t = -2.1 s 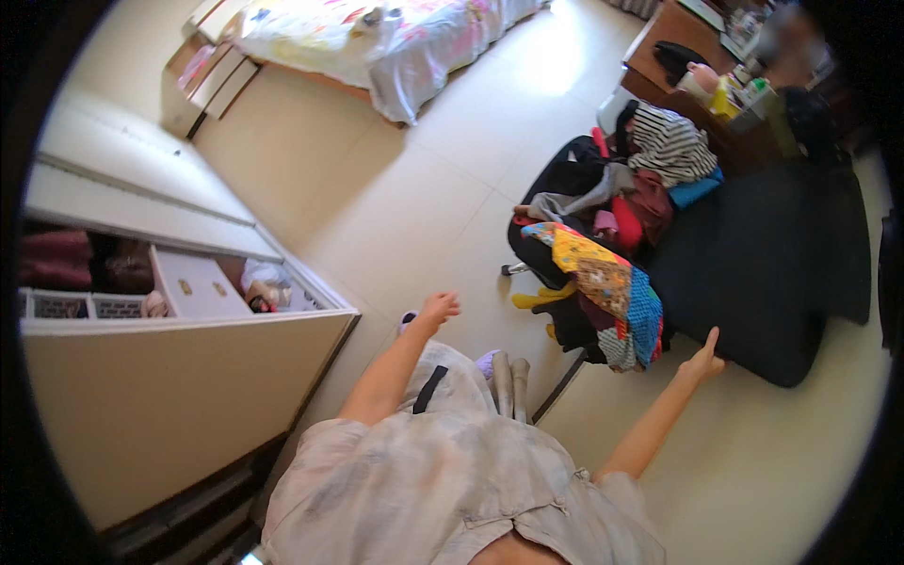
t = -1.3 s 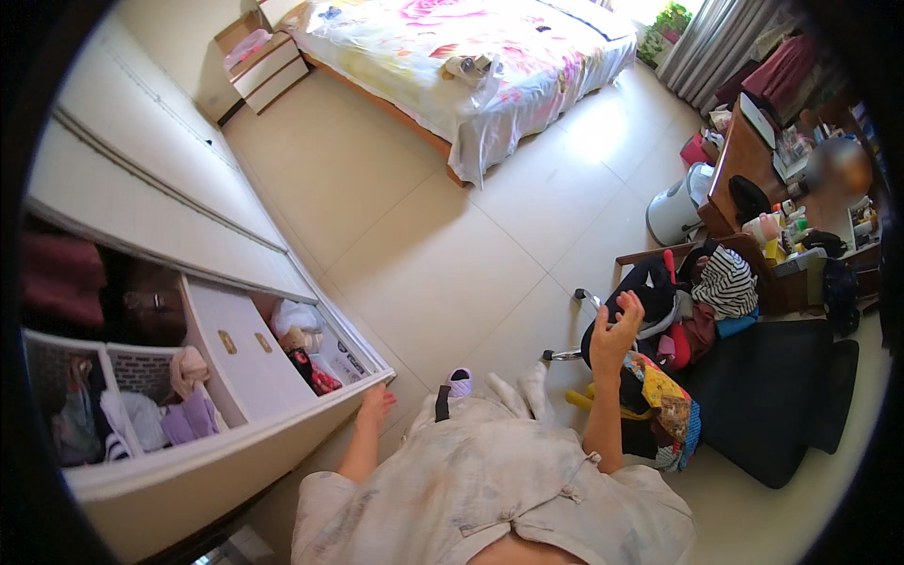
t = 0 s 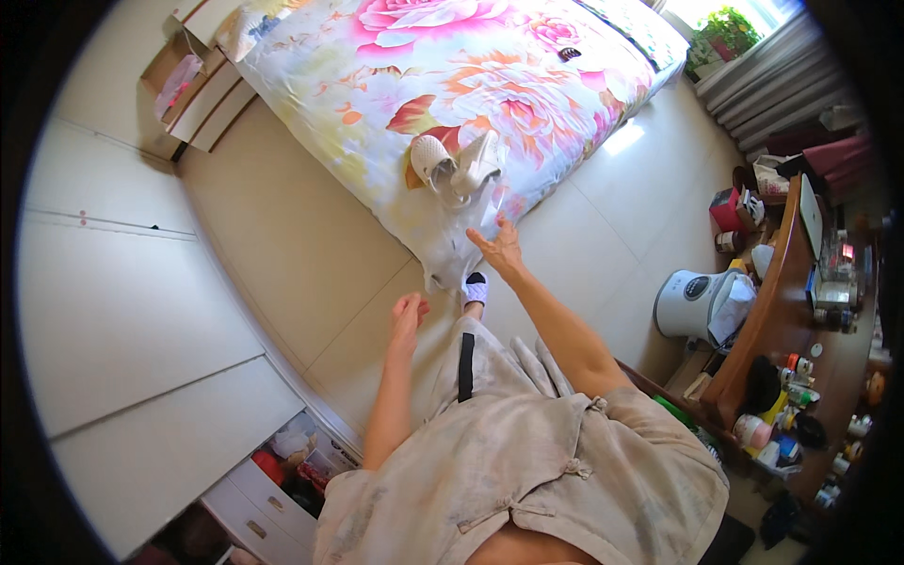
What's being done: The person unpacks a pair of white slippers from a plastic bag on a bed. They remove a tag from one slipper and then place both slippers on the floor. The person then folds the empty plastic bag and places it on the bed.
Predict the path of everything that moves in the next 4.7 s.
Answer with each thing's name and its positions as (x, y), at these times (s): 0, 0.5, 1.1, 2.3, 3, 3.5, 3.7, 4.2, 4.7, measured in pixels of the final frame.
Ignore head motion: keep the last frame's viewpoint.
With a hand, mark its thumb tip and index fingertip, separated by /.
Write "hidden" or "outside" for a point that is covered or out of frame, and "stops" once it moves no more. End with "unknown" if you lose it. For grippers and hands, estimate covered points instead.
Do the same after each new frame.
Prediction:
white perforated slipper: (435, 167) (434, 162) (414, 146) (412, 167) (415, 173) (421, 148) (408, 128) (374, 56) outside
white perforated slipper: (477, 161) (477, 161) (462, 124) (453, 120) (448, 159) (452, 104) (452, 104) (434, 48) (465, 21)
clear plastic bag with logo: (473, 202) (489, 201) (551, 133) (587, 79) stops
thin white string: hidden hidden hidden (430, 140) (436, 153) (442, 149) (437, 133) (411, 63) outside
white paper tag with clear plastic insert: hidden hidden (473, 119) (464, 108) (477, 164) hidden hidden hidden hidden
left hand: (417, 295)/(419, 297) (478, 194)/(466, 172) (420, 170)/(424, 169) (431, 188)/(413, 193) (446, 190)/(428, 194) (441, 169)/(422, 173) (426, 142)/(421, 151) (396, 62)/(390, 70) outside
right hand: (469, 235)/(503, 219) (496, 225)/(493, 221) (576, 157)/(568, 157) (477, 134)/(475, 117) (484, 173)/(486, 166) (464, 148)/(453, 140) (461, 131)/(455, 131) (431, 67)/(425, 63) (454, 8)/(441, 17)

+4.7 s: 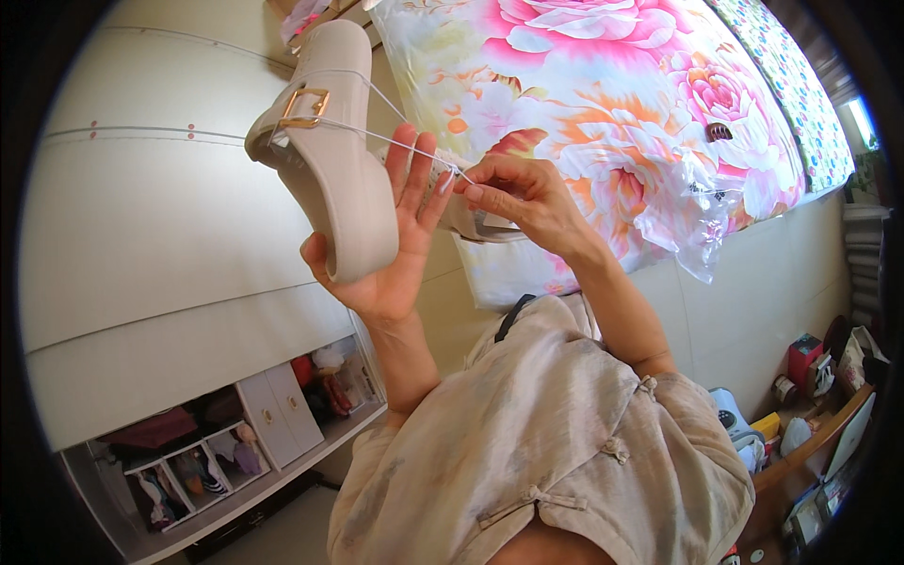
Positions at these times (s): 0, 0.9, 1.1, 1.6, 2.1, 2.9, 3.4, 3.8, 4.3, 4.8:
white perforated slipper: (325, 145) (484, 191) (531, 253) (538, 222) (550, 263) (550, 257) (509, 261) (503, 260) (524, 257) (527, 254)
white perforated slipper: (480, 215) (557, 237) (577, 285) (576, 299) (553, 313) (577, 300) (542, 302) (536, 302) (561, 281) (556, 297)
thin white string: (431, 155) (561, 193) (548, 215) (566, 252) (530, 250) (538, 232) (507, 223) (497, 218) (535, 213) (536, 223)
white paper tag with clear plastic insert: hidden (573, 250) (583, 263) (617, 310) (587, 324) (604, 304) (596, 289) (589, 276) (580, 260) hidden
left hand: (309, 236)/(355, 132) (475, 245)/(464, 217) (529, 240)/(516, 193) (552, 253)/(562, 250) (524, 249)/(537, 237) (505, 250)/(519, 248) (485, 218)/(496, 218) (487, 217)/(495, 219) (504, 236)/(508, 237) (504, 229)/(511, 225)
right hand: (470, 192)/(463, 185) (578, 175)/(559, 195) (565, 206)/(554, 232) (586, 228)/(572, 231) (572, 237)/(559, 222) (639, 133)/(644, 131) (515, 241)/(513, 216) (517, 228)/(522, 217) (593, 166)/(605, 167) (573, 225)/(579, 213)

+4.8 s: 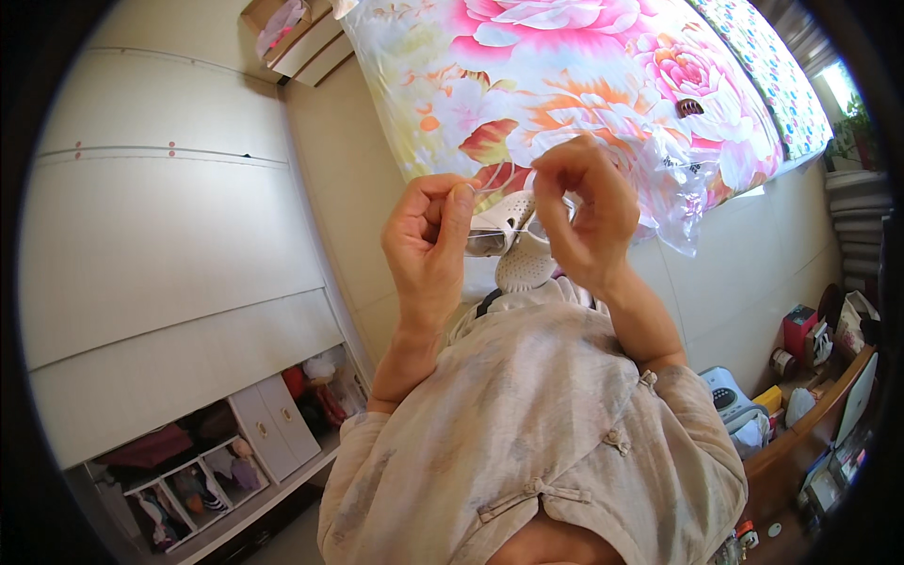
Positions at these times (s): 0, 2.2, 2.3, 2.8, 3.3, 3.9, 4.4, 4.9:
white perforated slipper: (497, 225) (491, 214) (487, 212) (497, 180) (497, 180) (509, 161) (414, 174) (491, 178)
white perforated slipper: (527, 258) (534, 253) (530, 253) (530, 221) (559, 198) (558, 204) (588, 162) (588, 155)
thin white string: (494, 178) (400, 166) (399, 167) (410, 141) hidden hidden hidden hidden
white paper tag with clear plastic insert: hidden hidden hidden (561, 208) (578, 183) (583, 181) (595, 175) (608, 169)
left hand: (463, 187)/(471, 185) (346, 133)/(357, 130) (339, 131)/(351, 128) (379, 108)/(386, 108) (472, 205)/(464, 204) (507, 194)/(496, 198) (409, 207)/(407, 215) (486, 210)/(495, 219)
right hand: (532, 177)/(535, 162) (532, 236)/(536, 236) (539, 238)/(544, 238) (565, 167)/(562, 172) (603, 214)/(604, 204) (560, 208)/(555, 192) (591, 165)/(595, 149) (510, 233)/(525, 198)

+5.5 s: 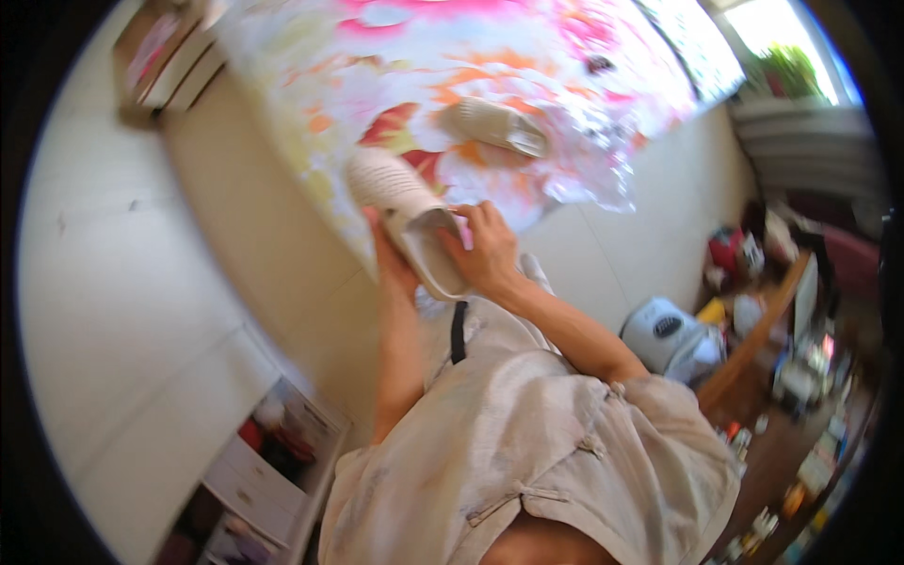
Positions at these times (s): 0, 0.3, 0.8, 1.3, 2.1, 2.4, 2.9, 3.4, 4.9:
white perforated slipper: (407, 219) (428, 230) (418, 226) (354, 237) (432, 192) (452, 154) (443, 142) (443, 142) (439, 171)
clear plastic shoe insert: hidden hidden (442, 239) (463, 215) (402, 187) stops
white paper tag with clear plastic insert: (524, 140) (524, 140) (524, 140) (524, 140) hidden hidden hidden (558, 96) (547, 75)
left hand: (361, 215)/(403, 194) (367, 226)/(400, 205) (376, 217)/(412, 197) (307, 232)/(340, 203) (396, 201)/(414, 198) (429, 161)/(436, 163) (489, 153)/(488, 109) (492, 159)/(466, 123) (454, 201)/(445, 208)
right hand: (443, 233)/(456, 214) (430, 238)/(445, 222) (452, 232)/(450, 232) (501, 226)/(496, 233) (512, 132)/(510, 135) (500, 127)/(498, 130) (497, 135)/(500, 140) (572, 100)/(573, 104) (520, 143)/(518, 133)

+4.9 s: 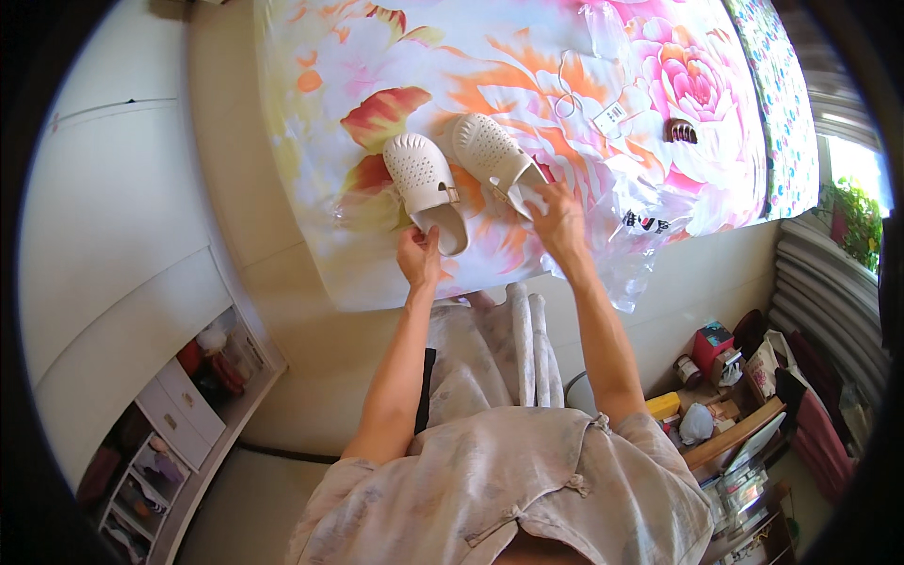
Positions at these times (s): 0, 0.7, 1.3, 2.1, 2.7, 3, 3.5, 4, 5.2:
white perforated slipper: (425, 191) (481, 140) (494, 169) (543, 343) (547, 314) stops
white perforated slipper: (501, 164) (476, 207) (430, 200) (512, 332) (583, 306) stops
clear plastic bag with logo: (631, 233) (631, 233) (631, 233) (631, 233) (631, 233) (631, 233) (631, 233) (631, 233) (674, 373)
left hand: (433, 228)/(421, 230) (455, 235)/(450, 228) (408, 232)/(410, 229) (486, 249)/(486, 210) (503, 221)/(512, 171) (496, 211)/(506, 166) (498, 214)/(518, 164) (493, 214)/(518, 162) (693, 325)/(696, 316)
right hand: (537, 198)/(541, 184) (484, 284)/(489, 283) (469, 233)/(493, 213) (517, 347)/(518, 349) (497, 304)/(498, 306) (482, 321)/(479, 317) (497, 331)/(493, 325) (543, 372)/(542, 364) (645, 428)/(657, 423)

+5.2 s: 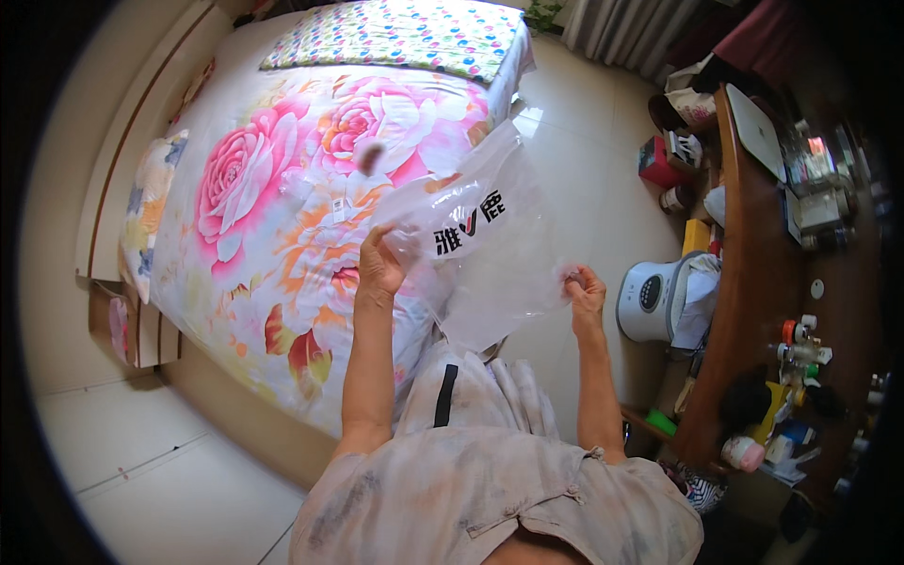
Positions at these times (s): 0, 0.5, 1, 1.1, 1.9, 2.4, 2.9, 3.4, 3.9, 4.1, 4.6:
clear plastic bag with logo: (477, 240) (502, 240) (523, 165) (527, 164) (511, 183) (523, 182) (528, 189) (518, 193) (539, 205) (542, 194) (557, 201)
left hand: (393, 224)/(398, 217) (400, 183)/(418, 177) (442, 99)/(451, 97) (447, 107)/(450, 102) (450, 131)/(457, 131) (470, 129)/(479, 130) (473, 140)/(482, 140) (464, 150)/(470, 149) (488, 156)/(490, 152) (489, 153)/(491, 150) (514, 154)/(516, 156)
right hand: (567, 282)/(563, 268) (604, 295)/(610, 279) (629, 171)/(624, 170) (631, 174)/(626, 176) (595, 209)/(603, 200) (598, 215)/(604, 213) (600, 216)/(605, 219) (580, 218)/(591, 221) (597, 216)/(596, 220) (601, 205)/(597, 204) (611, 212)/(609, 220)

